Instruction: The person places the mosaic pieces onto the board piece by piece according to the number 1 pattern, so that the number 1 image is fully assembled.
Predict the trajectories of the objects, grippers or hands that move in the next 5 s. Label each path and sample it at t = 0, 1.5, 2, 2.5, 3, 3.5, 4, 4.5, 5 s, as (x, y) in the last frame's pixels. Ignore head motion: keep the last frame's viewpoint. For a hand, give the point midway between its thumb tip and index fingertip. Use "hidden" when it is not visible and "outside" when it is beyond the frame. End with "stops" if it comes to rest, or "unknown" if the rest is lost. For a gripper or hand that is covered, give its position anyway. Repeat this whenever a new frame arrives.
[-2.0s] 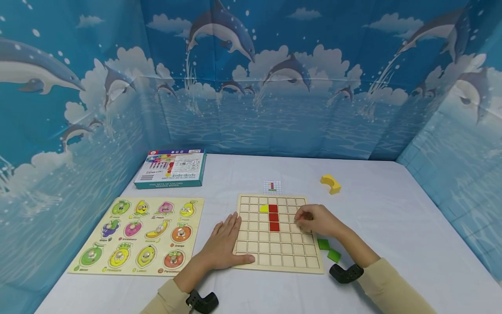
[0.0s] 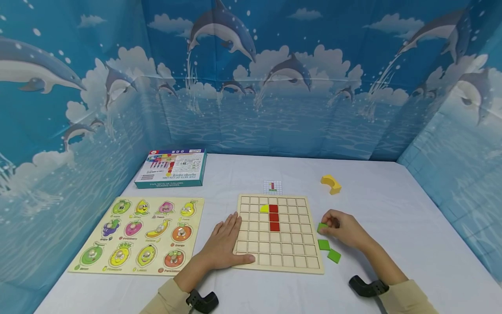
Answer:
green square mosaic tile: (322, 228) (303, 228) (293, 229) (284, 231) (273, 231) (266, 234) stops
right hand: (328, 227) (309, 224) (298, 227) (290, 228) (279, 229) (272, 232) stops

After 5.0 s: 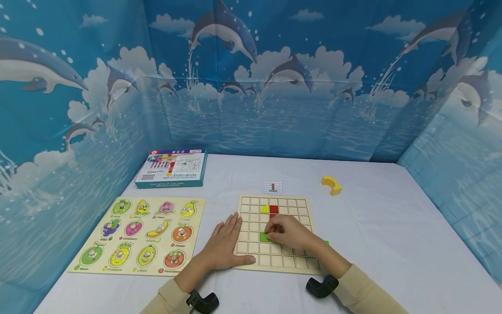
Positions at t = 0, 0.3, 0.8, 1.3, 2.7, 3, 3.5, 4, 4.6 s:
green square mosaic tile: (326, 242) (326, 242) (326, 242) (326, 242) (326, 242) (326, 246) (325, 245) (316, 242) (298, 239)
right hand: (274, 235) (279, 236) (292, 237) (305, 237) (328, 243) (328, 245) (329, 240) (320, 236) (302, 234)

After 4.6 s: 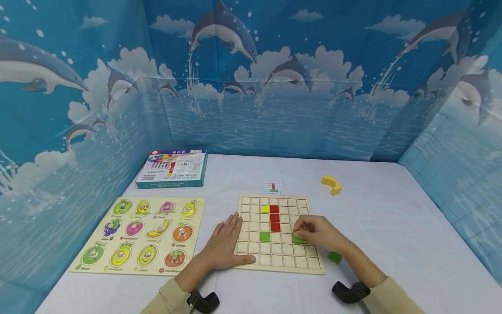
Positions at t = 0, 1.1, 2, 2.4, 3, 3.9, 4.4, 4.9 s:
green square mosaic tile: (298, 239) (276, 237) stops
right hand: (302, 234) (281, 234) (280, 236) (285, 237) (301, 240) (329, 237) (338, 248) (340, 254)

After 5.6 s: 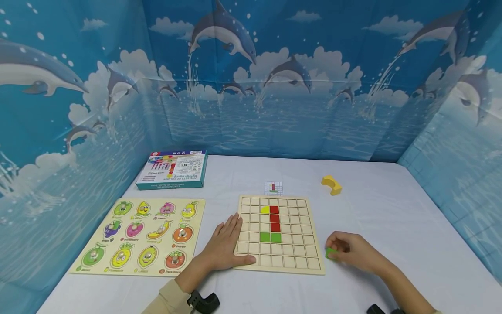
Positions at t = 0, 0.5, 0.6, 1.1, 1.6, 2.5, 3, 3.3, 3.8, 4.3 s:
green square mosaic tile: (331, 254) (324, 247) (323, 245) (311, 239) (300, 237) (287, 236) stops
right hand: (335, 253) (328, 242) (326, 241) (315, 236) (305, 233) (292, 233) stops

